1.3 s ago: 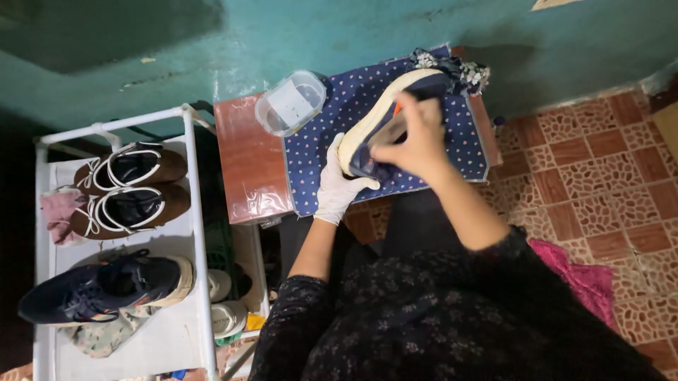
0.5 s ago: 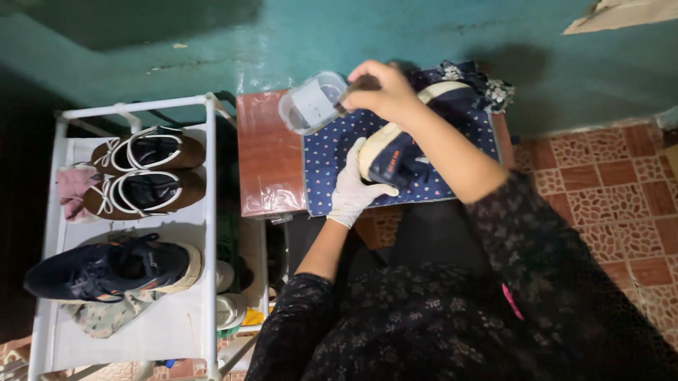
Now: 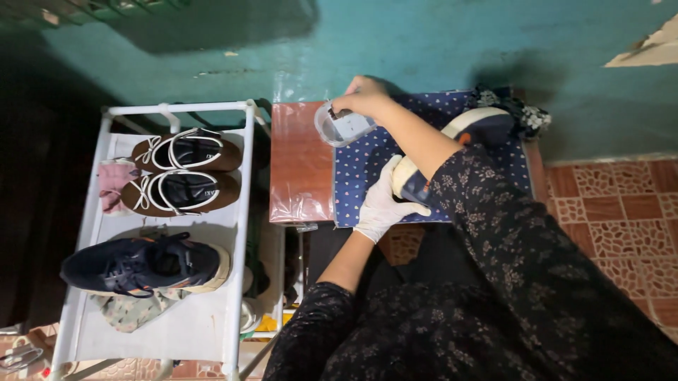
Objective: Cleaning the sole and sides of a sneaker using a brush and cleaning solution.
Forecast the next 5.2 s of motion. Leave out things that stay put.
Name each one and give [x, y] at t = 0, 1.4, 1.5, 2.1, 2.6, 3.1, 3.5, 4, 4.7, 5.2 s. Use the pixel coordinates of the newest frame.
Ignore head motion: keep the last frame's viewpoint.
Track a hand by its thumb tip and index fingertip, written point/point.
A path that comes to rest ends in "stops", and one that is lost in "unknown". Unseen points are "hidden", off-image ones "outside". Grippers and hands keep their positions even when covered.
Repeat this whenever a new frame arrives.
wooden scrub brush: [340, 110] [343, 109] [356, 103] [383, 97] [381, 103] [377, 107] [377, 108] [376, 113] [376, 111] [379, 108]
right hand: [333, 109]/[348, 101] [339, 115]/[354, 83] [350, 116]/[360, 80] [376, 112]/[389, 89] [374, 125]/[391, 95] [374, 132]/[381, 88] [373, 134]/[380, 89] [375, 140]/[378, 94] [374, 138]/[380, 92] [376, 135]/[385, 89]

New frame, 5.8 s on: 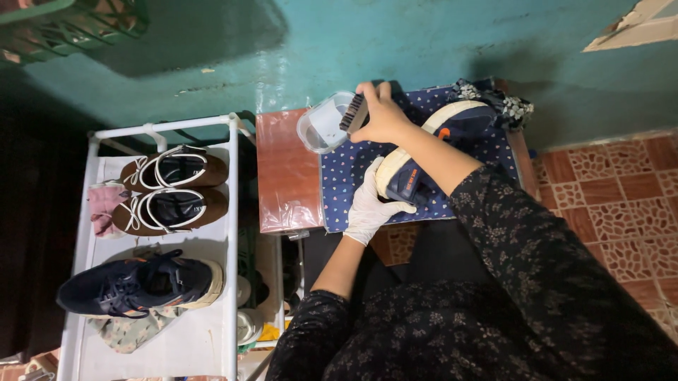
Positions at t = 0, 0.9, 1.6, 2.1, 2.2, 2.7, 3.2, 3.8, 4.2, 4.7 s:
wooden scrub brush: [354, 114] [354, 117] [464, 161] [446, 171] [453, 168] [441, 176] [454, 160] [464, 153] [441, 162] [435, 166]
left hand: [415, 211]/[379, 159] [416, 210]/[379, 157] [417, 211]/[380, 157] [427, 198]/[371, 143] [429, 197]/[373, 144] [432, 203]/[382, 145] [430, 212]/[381, 145] [428, 209]/[380, 149] stops
right hand: [353, 139]/[359, 95] [354, 141]/[358, 98] [457, 175]/[500, 139] [432, 189]/[473, 155] [440, 184]/[482, 152] [419, 194]/[459, 154] [433, 175]/[475, 139] [443, 167]/[489, 131] [421, 179]/[463, 138] [417, 184]/[451, 139]

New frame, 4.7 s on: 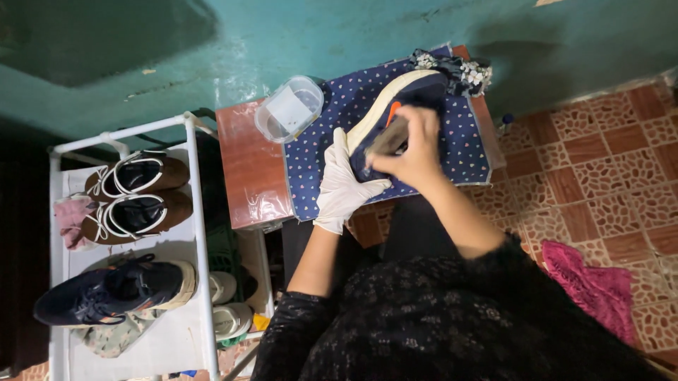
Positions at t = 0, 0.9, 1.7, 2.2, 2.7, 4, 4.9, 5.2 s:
wooden scrub brush: [387, 141] [380, 138] [378, 142] [367, 148] [371, 142] [385, 122] [415, 119] [428, 121]
left hand: [387, 189]/[334, 131] [380, 184]/[317, 139] [379, 189]/[335, 134] [382, 190]/[346, 133] [377, 188]/[337, 132] stops
right hand: [373, 161]/[398, 111] [365, 159]/[389, 113] [363, 168]/[384, 108] [351, 174]/[363, 130] [360, 161]/[376, 124] [372, 145]/[389, 106] [400, 135]/[434, 94] [412, 137]/[445, 95]

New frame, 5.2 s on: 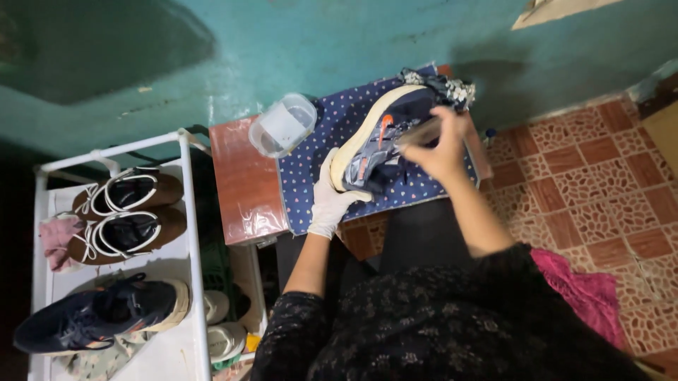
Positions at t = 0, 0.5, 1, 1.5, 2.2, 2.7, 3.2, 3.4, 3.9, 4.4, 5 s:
navy sneaker with orange swoosh and cream sole: [382, 133] [389, 137] [394, 142] [389, 139] stops
wooden scrub brush: [418, 133] [409, 152] [409, 151] [436, 143] [427, 132] [424, 131] [409, 144] [433, 122] [405, 139] [418, 119] [421, 131]
left hand: [372, 198]/[331, 148] [375, 202]/[337, 148] stops
right hand: [404, 150]/[434, 109] [400, 175]/[421, 131] [400, 168]/[415, 129] [422, 156]/[452, 122] [413, 147]/[446, 110] [409, 150]/[439, 110] [397, 169]/[417, 122] [413, 151]/[450, 97] [388, 160]/[417, 109] [405, 137]/[436, 97] [406, 147]/[438, 103]

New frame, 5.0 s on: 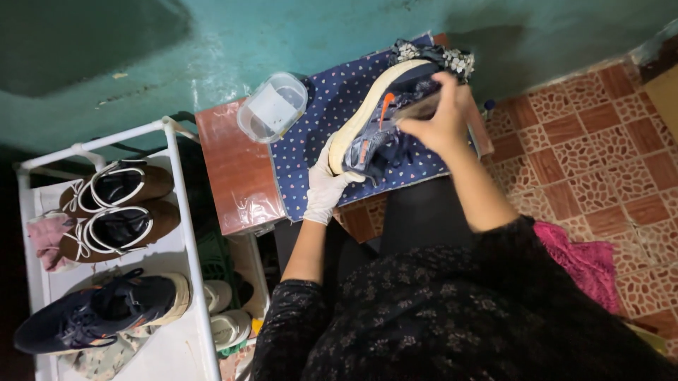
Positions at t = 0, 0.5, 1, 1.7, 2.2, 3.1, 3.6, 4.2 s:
wooden scrub brush: [417, 109] [398, 124] [422, 108] [409, 105] [430, 89] [430, 90] [418, 107] [395, 105]
right hand: [402, 127]/[435, 78] [379, 151]/[409, 91] [400, 122]/[446, 82] [386, 122]/[437, 79] [406, 98]/[451, 68] [406, 102]/[448, 67] [399, 124]/[441, 78] [374, 130]/[407, 82]

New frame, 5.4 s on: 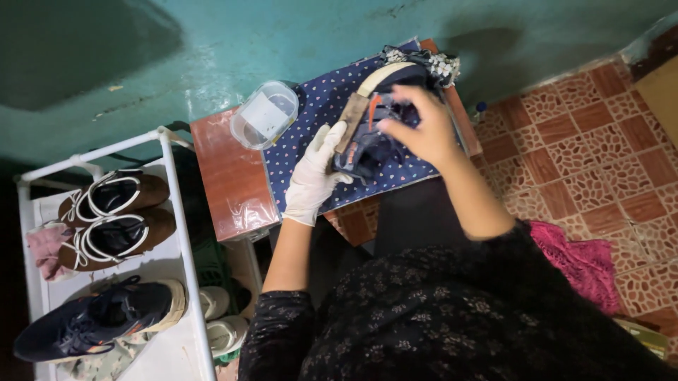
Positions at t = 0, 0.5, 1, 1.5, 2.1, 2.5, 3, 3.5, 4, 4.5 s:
wooden scrub brush: [351, 121] [351, 124] [348, 123] [345, 121] [342, 121] [344, 122] [343, 122] [346, 124] [346, 131] [389, 108]
left hand: [359, 181]/[348, 122] [359, 181]/[348, 122] [363, 178]/[347, 119] [361, 176]/[343, 117] [360, 177]/[339, 120] [360, 176]/[340, 121] [360, 173]/[339, 119] [359, 175]/[342, 121] [357, 180]/[333, 125] [361, 183]/[340, 138]
right hand: [377, 127]/[392, 99] [388, 153]/[393, 154] [376, 143]/[385, 148] [408, 139]/[415, 144] [416, 134]/[428, 126] [410, 133]/[416, 131] [424, 124]/[430, 125] [410, 122]/[424, 92] [337, 159]/[341, 93] [378, 127]/[394, 95]

